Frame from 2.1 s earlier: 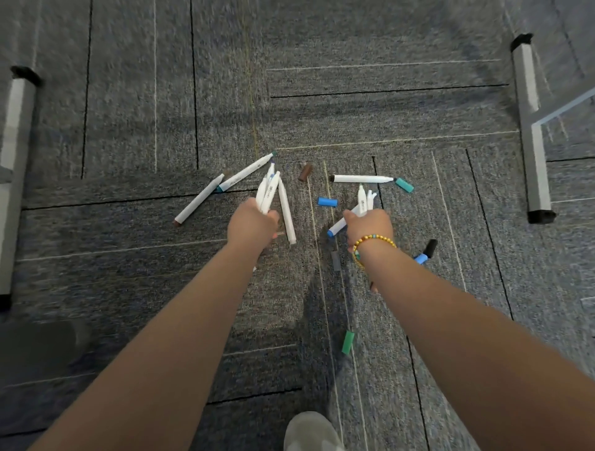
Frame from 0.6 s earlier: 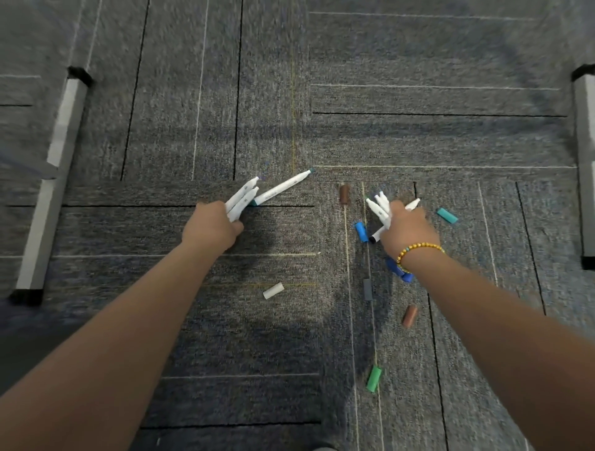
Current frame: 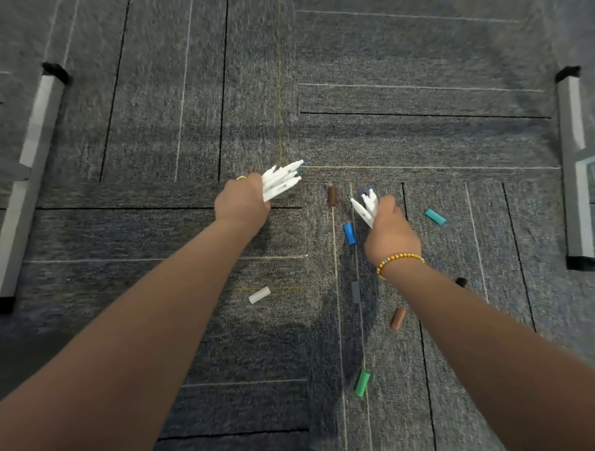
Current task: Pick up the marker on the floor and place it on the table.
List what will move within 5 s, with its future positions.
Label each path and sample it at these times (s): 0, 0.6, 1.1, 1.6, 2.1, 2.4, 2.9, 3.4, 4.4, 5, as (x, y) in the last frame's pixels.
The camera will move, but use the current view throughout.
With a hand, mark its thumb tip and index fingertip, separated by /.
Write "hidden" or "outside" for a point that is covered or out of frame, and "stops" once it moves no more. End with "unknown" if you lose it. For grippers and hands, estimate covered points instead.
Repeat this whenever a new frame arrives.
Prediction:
bunch of white markers: (279, 182) (198, 197) hidden hidden hidden hidden hidden hidden hidden hidden
bunch of white markers: (366, 209) (340, 203) hidden hidden hidden hidden hidden hidden hidden hidden
left hand: (264, 199)/(255, 187) (224, 214)/(219, 211) unknown
right hand: (377, 237)/(382, 208) (324, 204)/(327, 202) unknown

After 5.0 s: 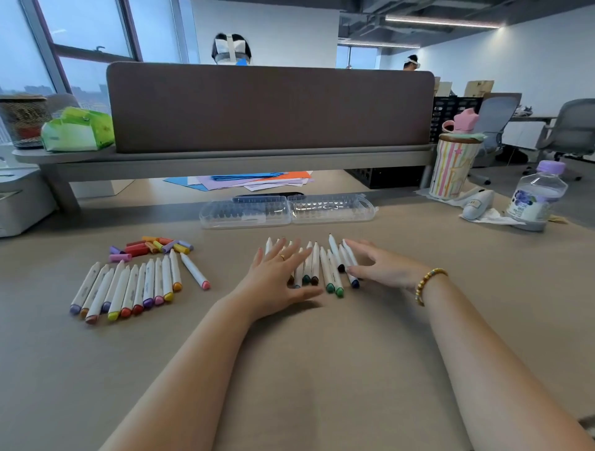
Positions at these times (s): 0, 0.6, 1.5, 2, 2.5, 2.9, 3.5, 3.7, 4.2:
bunch of white markers: (340, 264) (348, 266) (339, 255) (340, 256) (357, 264) hidden hidden hidden hidden
left hand: (320, 284)/(311, 243) (341, 290)/(323, 250) (328, 279)/(323, 247) (324, 276)/(318, 246) (517, 265)/(517, 250) outside outside outside outside
right hand: (343, 268)/(341, 239) (350, 299)/(344, 249) (346, 266)/(342, 239) (356, 266)/(346, 251) (569, 277)/(548, 267) outside outside outside outside

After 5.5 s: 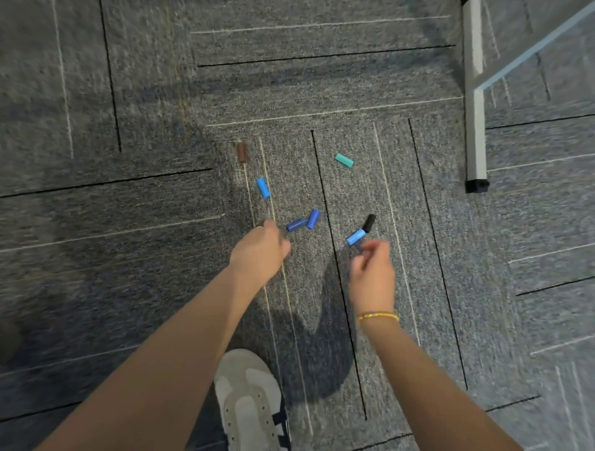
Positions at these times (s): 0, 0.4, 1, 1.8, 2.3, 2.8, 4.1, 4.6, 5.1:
royal blue cap: (313, 219) (313, 219) (313, 219) (297, 213) (245, 200) hidden hidden hidden hidden
black cap: (369, 222) (369, 222) (369, 222) (376, 239) (326, 231) hidden hidden hidden hidden
light blue cap: (356, 237) (356, 237) (356, 237) (356, 237) (310, 239) (308, 239) (347, 161) (326, 161) (316, 211)
bright blue cap: (263, 188) (263, 188) (263, 188) (263, 188) (263, 188) (262, 185) (232, 150) (239, 151) hidden
left hand: (279, 239)/(274, 235) (293, 219)/(287, 226) (285, 221)/(275, 216) (295, 217)/(286, 212) (252, 199)/(247, 199) (270, 189)/(249, 195) (231, 155)/(220, 140) (229, 160)/(223, 151) (241, 170)/(241, 152)
right hand: (361, 253)/(358, 247) (381, 234)/(381, 232) (380, 237)/(383, 233) (367, 232)/(374, 236) (317, 230)/(338, 231) (296, 240)/(326, 219) (357, 174)/(355, 156) (334, 177)/(338, 161) (331, 220)/(332, 197)

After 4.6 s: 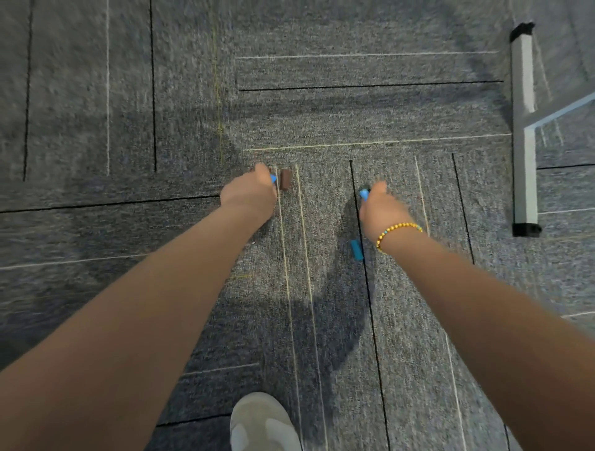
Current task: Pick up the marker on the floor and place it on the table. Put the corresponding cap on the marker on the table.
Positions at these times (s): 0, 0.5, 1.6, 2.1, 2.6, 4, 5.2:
light blue cap: (364, 193) (351, 246) hidden hidden hidden hidden hidden
left hand: (264, 187)/(257, 176) (274, 197)/(275, 178) unknown
right hand: (371, 211)/(376, 193) (366, 257)/(367, 231) unknown

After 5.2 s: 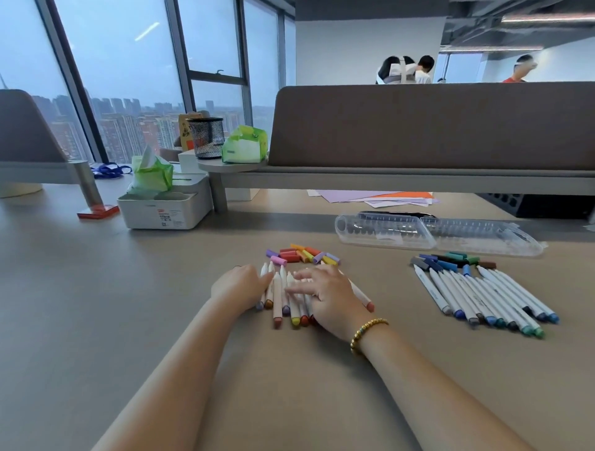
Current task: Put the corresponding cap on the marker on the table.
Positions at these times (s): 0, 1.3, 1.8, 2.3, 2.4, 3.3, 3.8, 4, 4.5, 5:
white marker with lavender end: (262, 284) (258, 258) (255, 247) (284, 257) (288, 258) (295, 265) (279, 278) (251, 275) hidden hidden
lavender cap: (333, 258) (328, 258) (330, 243) (320, 238) (323, 246) (311, 255) (298, 251) (268, 253) hidden hidden
left hand: (267, 269)/(253, 291) (263, 258)/(269, 259) (260, 250)/(267, 256) (282, 258)/(288, 267) (285, 259)/(289, 269) (289, 266)/(297, 280) (288, 268)/(297, 283) (263, 265)/(264, 279) (270, 264)/(268, 260) (287, 282)/(279, 278)
right hand: (309, 285)/(282, 284) (322, 253)/(331, 262) (327, 241)/(332, 244) (324, 240)/(312, 240) (330, 246)/(319, 246) (318, 246)/(305, 250) (307, 241)/(296, 237) (321, 236)/(309, 232) (336, 246)/(325, 243) (314, 253)/(314, 248)

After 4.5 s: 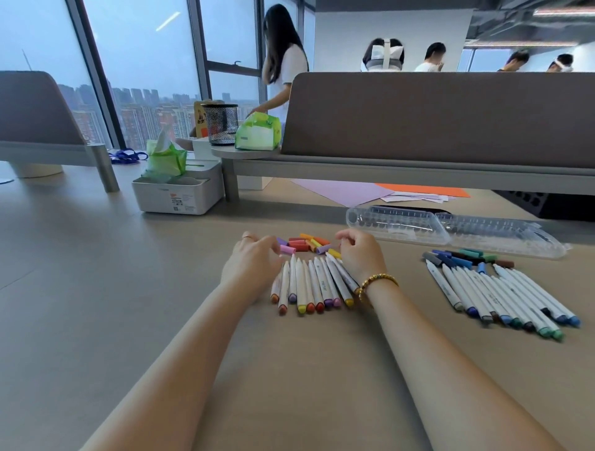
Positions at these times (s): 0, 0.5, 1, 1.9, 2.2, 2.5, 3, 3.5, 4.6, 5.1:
white marker with purple end: (293, 279) (294, 277) (296, 252) (302, 242) (303, 242) (304, 242) (304, 242) (301, 241) (241, 275) hidden
light purple cap: (324, 249) (322, 250) (324, 242) (323, 225) (328, 223) (327, 224) (327, 223) (316, 227) (255, 253) hidden
left hand: (278, 251)/(277, 247) (295, 270)/(287, 266) (298, 253)/(290, 263) (295, 244)/(303, 249) (297, 243)/(306, 249) (296, 244)/(307, 250) (298, 244)/(309, 252) (298, 241)/(307, 253) (318, 271)/(302, 274) (299, 266)/(292, 261)
right hand: (346, 236)/(335, 233) (324, 243)/(323, 239) (322, 239)/(331, 232) (330, 218)/(319, 222) (337, 216)/(326, 219) (336, 218)/(322, 224) (336, 217)/(321, 224) (321, 217)/(309, 224) (336, 253)/(334, 254) (318, 271)/(333, 273)

